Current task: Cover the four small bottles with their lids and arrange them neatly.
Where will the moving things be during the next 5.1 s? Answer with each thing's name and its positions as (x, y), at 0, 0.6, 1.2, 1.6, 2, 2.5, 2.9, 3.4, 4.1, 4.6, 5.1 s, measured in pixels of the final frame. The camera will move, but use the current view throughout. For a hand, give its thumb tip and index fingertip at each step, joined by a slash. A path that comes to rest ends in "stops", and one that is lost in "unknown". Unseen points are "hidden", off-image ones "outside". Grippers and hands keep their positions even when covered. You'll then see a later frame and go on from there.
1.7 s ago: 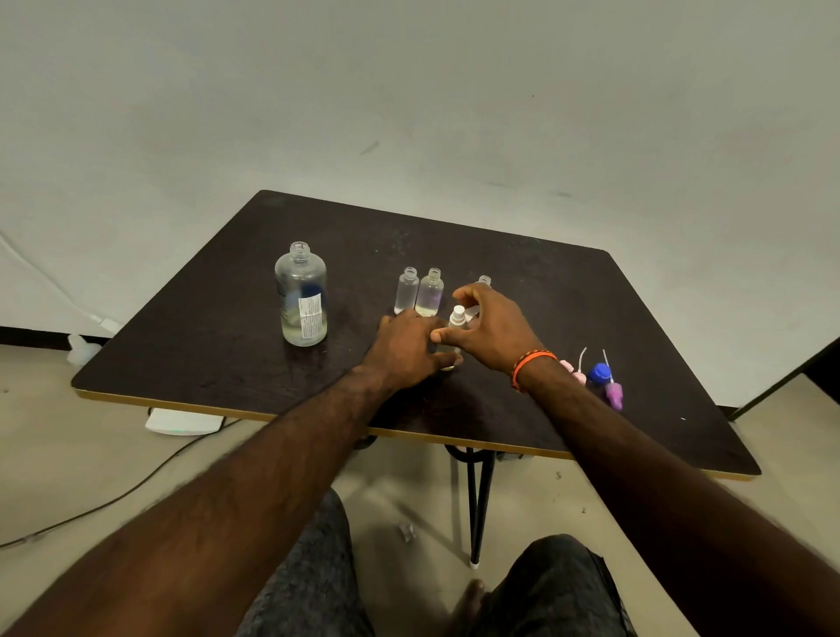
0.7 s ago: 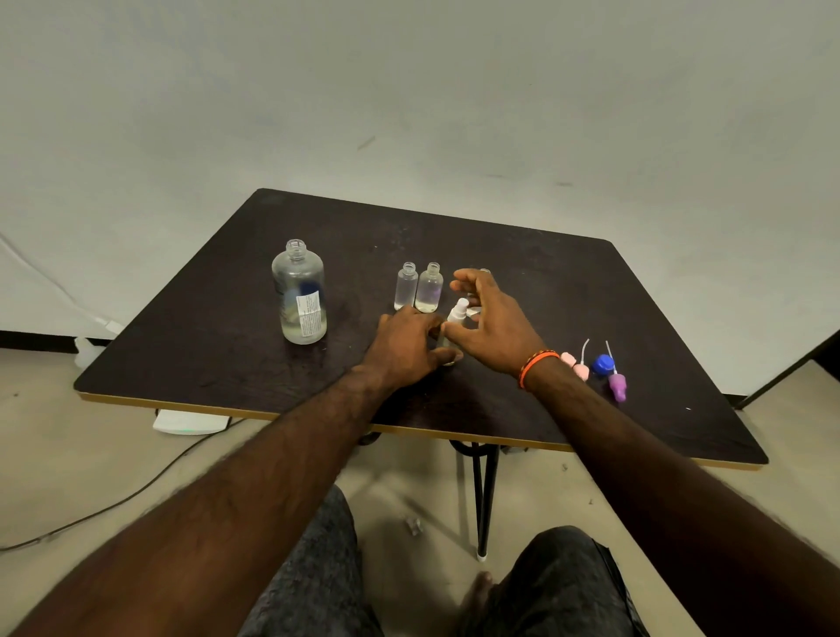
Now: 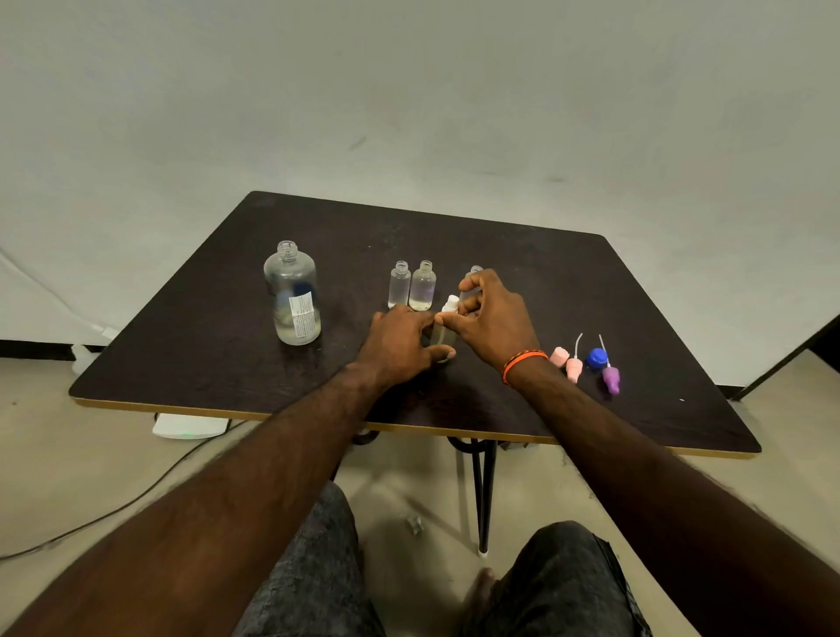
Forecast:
small bottle of yellowish liquid: (441, 339) (401, 327) (379, 313) stops
white spray top: (450, 305) (406, 293) (379, 285) stops
small clear cylindrical bottle: (472, 278) (472, 278) (472, 278) (472, 278) (472, 278) (483, 280) (486, 327) (477, 349) stops
pink screw cap: (559, 356) (559, 356) (559, 356) (559, 356) (559, 356) (561, 350) (542, 349) (485, 314) (484, 320) stops
left hand: (452, 350)/(440, 329) (408, 333)/(390, 316) (388, 332)/(360, 294) (437, 325)/(422, 287) (504, 307)/(468, 258) (492, 291)/(470, 277) (504, 333)/(484, 318) (492, 355)/(481, 333) (483, 355)/(474, 342) (487, 355)/(475, 340) (491, 355)/(476, 338)
right hand: (442, 315)/(462, 286) (398, 307)/(407, 279) (401, 308)/(408, 274) (522, 334)/(515, 308) (553, 357)/(554, 329) (553, 353)/(560, 342) (535, 351)/(537, 339) (492, 320)/(479, 300) (480, 326)/(481, 296) (480, 332)/(493, 288) (487, 326)/(489, 292)

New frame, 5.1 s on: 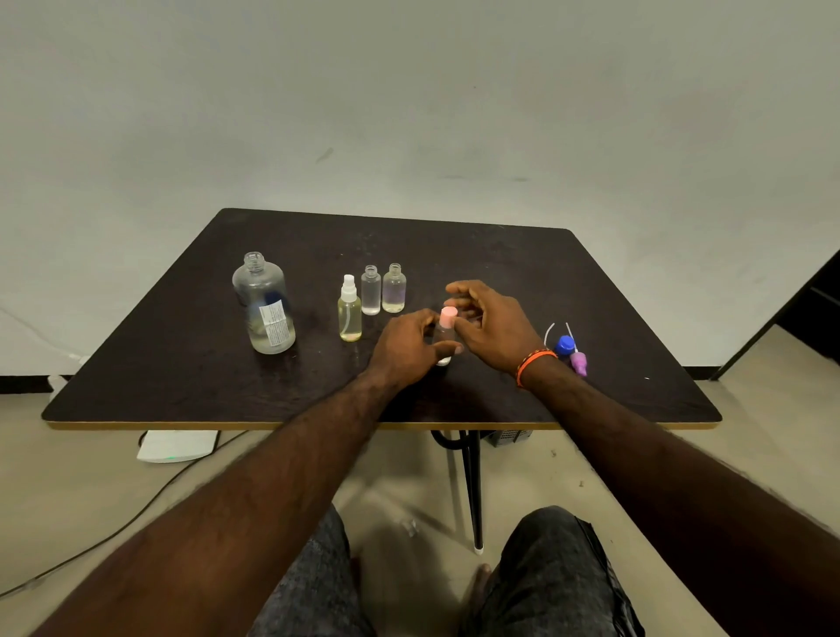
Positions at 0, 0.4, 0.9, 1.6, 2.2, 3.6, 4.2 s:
small clear cylindrical bottle: (445, 343) (440, 342) (384, 328) (374, 324) stops
pink screw cap: (448, 317) (444, 316) (385, 298) (376, 295) stops
small round-shouldered clear bottle: (394, 289) (394, 289) (394, 289) (394, 289) (395, 296) (459, 339) (459, 339)
pink spray top: (549, 332) (549, 332) (549, 332) (549, 332) (549, 332) (525, 340) (491, 268)
left hand: (460, 348)/(446, 333) (449, 345)/(441, 322) (404, 358)/(377, 300) (354, 346)/(354, 331) (408, 277)/(390, 252) (479, 342)/(458, 316) (477, 342)/(453, 321)
right hand: (454, 320)/(453, 288) (442, 324)/(444, 311) (383, 304)/(382, 297) (389, 323)/(390, 296) (459, 309)/(455, 289) (517, 343)/(527, 332) (486, 277)/(486, 278)

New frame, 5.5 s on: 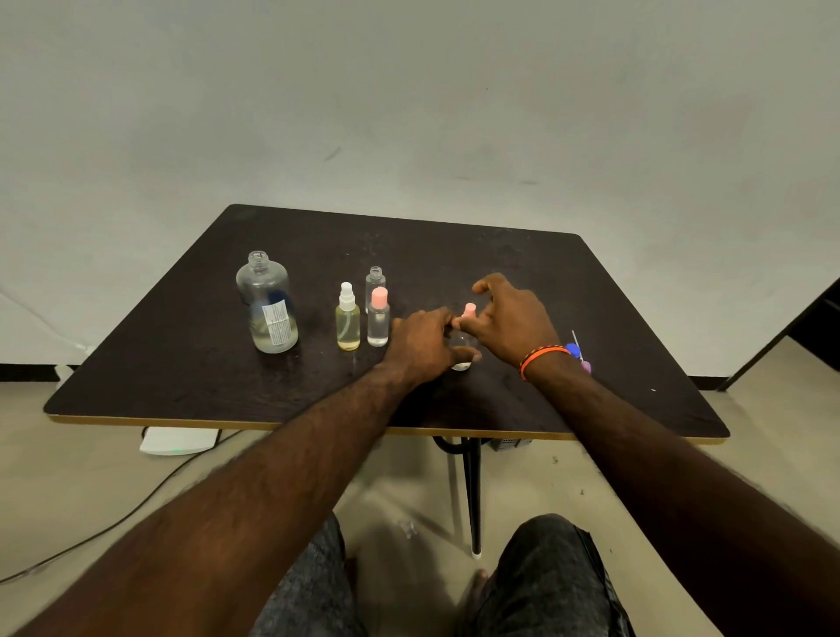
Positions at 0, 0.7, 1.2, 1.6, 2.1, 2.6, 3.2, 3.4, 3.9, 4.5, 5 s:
small round-shouldered clear bottle: (462, 348) (462, 347) (460, 350) (452, 345) (412, 328) stops
pink spray top: (469, 313) (468, 317) (466, 319) (457, 312) (418, 297) (411, 294) stops
small slim clear bottle: (374, 282) (374, 282) (374, 282) (374, 282) (374, 282) (379, 280) (443, 265) (482, 299) (494, 348) stops
purple spray top: (585, 366) (585, 366) (585, 366) (585, 366) (585, 366) (585, 366) (585, 366) (585, 366) (586, 367) (585, 292) (535, 297)
left hand: (476, 351)/(454, 335) (477, 353)/(454, 332) (471, 350)/(452, 331) (455, 345)/(449, 297) (381, 258)/(387, 239) (374, 288)/(386, 268) (446, 264)/(454, 250) (488, 295)/(491, 282) (508, 347)/(498, 327) (507, 355)/(495, 330) (506, 356)/(494, 332)
right hand: (456, 323)/(475, 288) (466, 324)/(479, 286) (462, 333)/(477, 309) (450, 331)/(456, 320) (415, 320)/(422, 308) (459, 321)/(459, 287) (562, 326)/(562, 307) (572, 350)/(593, 339) (569, 369)/(591, 362) (578, 285)/(584, 289) (518, 297)/(520, 300)

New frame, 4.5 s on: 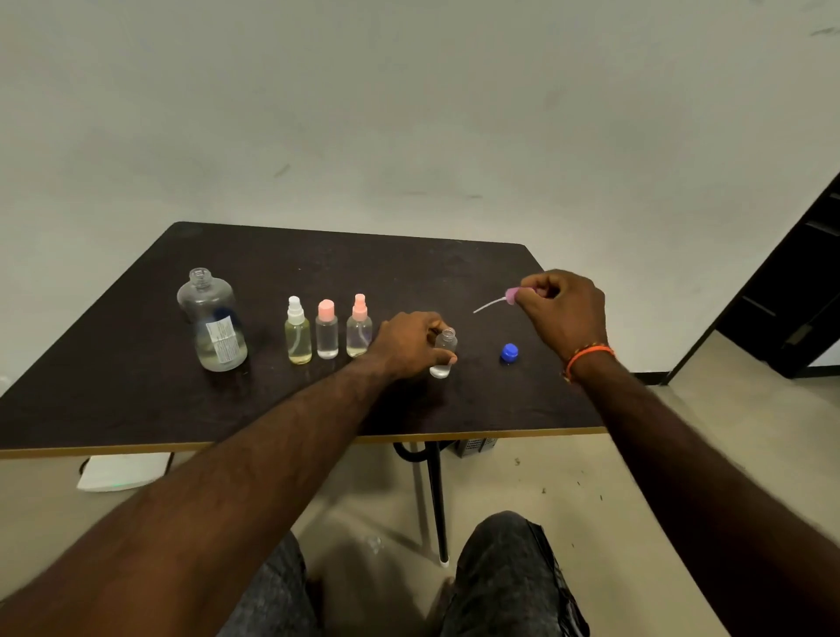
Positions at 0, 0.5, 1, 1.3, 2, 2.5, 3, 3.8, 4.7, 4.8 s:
small slim clear bottle: (444, 355) (442, 355) (441, 354) (442, 355) (442, 358) (441, 356) (441, 355) (393, 333) hidden hidden
purple spray top: (513, 296) (467, 302) (455, 317) (446, 320) (448, 324) (449, 325) (448, 325) (398, 303) (389, 301) (388, 300)
left hand: (455, 360)/(444, 336) (455, 360)/(443, 338) (453, 361)/(441, 339) (454, 362)/(443, 343) (451, 362)/(439, 353) (451, 362)/(439, 350) (449, 358)/(438, 345) (381, 326)/(374, 266) (432, 371)/(436, 306) (441, 384)/(450, 318)
right hand: (514, 290)/(520, 293) (460, 303)/(462, 306) (451, 322)/(450, 322) (448, 325)/(444, 316) (437, 336)/(458, 302) (444, 329)/(462, 306) (444, 342)/(456, 325) (399, 315)/(403, 310) (496, 367)/(500, 353) (495, 370)/(500, 357)

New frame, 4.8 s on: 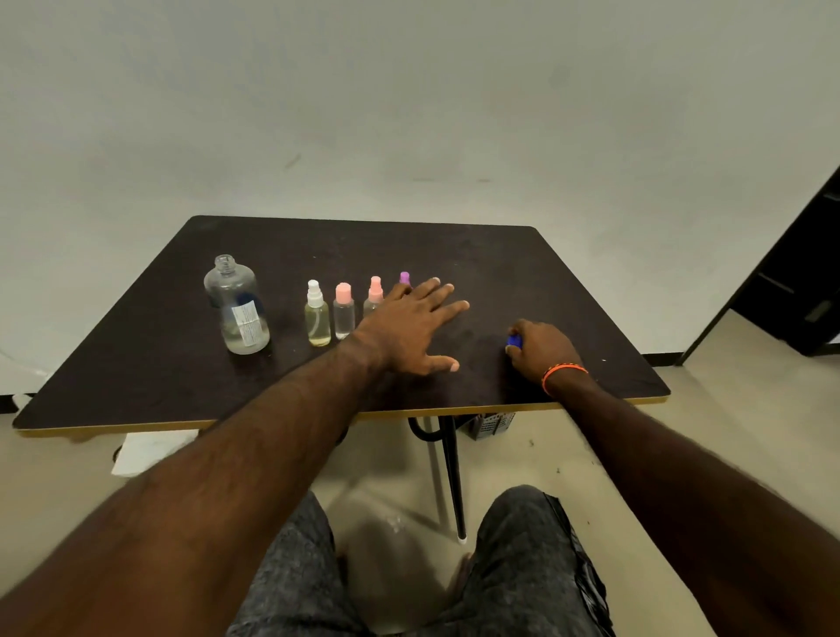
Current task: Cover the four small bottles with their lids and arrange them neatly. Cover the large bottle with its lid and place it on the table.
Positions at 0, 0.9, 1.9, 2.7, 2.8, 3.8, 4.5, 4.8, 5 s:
blue screw cap: (513, 343) (236, 256) (218, 254) stops
left hand: (456, 360)/(463, 297) (254, 297)/(202, 243) (258, 301)/(229, 276) stops
right hand: (508, 348)/(513, 335) (244, 264)/(237, 242) (218, 270)/(221, 239) (198, 266)/(222, 245) (206, 264)/(211, 236) (216, 265)/(231, 237) (215, 262)/(232, 230) (222, 264)/(224, 230) (216, 263)/(227, 223)

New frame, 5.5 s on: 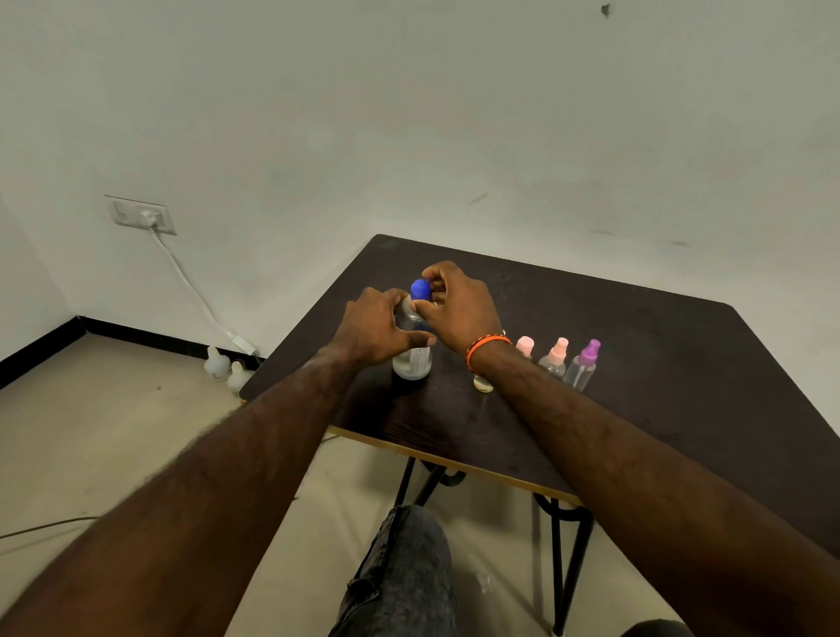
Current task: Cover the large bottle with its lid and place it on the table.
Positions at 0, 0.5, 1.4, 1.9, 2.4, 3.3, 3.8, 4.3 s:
small bottle of yellowish liquid: (483, 382) (483, 382) (483, 382) (483, 382) (483, 382) (483, 382) (509, 367) (570, 326)
white spray top: hidden (498, 339) (498, 339) (498, 339) (498, 339) (498, 339) (517, 336) (577, 302)
small clear cylindrical bottle: (510, 378) (510, 378) (510, 378) (510, 378) (510, 378) (510, 378) (527, 375) (582, 342)
pink screw cap: (525, 345) (525, 345) (525, 345) (525, 345) (525, 345) (525, 345) (540, 348) (596, 316)
small round-shouldered clear bottle: (551, 368) (551, 368) (547, 382) (528, 322) (510, 302) stops
pink spray top: (558, 351) (558, 351) (558, 352) (535, 299) (515, 282) (520, 274) stops
small slim clear bottle: (577, 376) (577, 376) (574, 377) (550, 328) (530, 306) stops
purple spray top: (589, 352) (587, 351) (583, 349) (560, 302) (540, 280) (549, 277) stops
large clear labelled bottle: (413, 338) (434, 336) stops
left hand: (434, 338)/(411, 317) (488, 325)/(437, 268) (561, 374)/(554, 350) (533, 315)/(535, 283) (513, 298)/(512, 262) (490, 354)/(492, 321) (518, 361)/(512, 342) (574, 318)/(565, 314)
right hand: (415, 305)/(426, 275) (579, 309)/(587, 266) (573, 382)/(580, 361) (551, 329)/(558, 317) (532, 308)/(540, 293) (530, 383)/(533, 340) (532, 378)/(541, 356) (581, 344)/(589, 329)

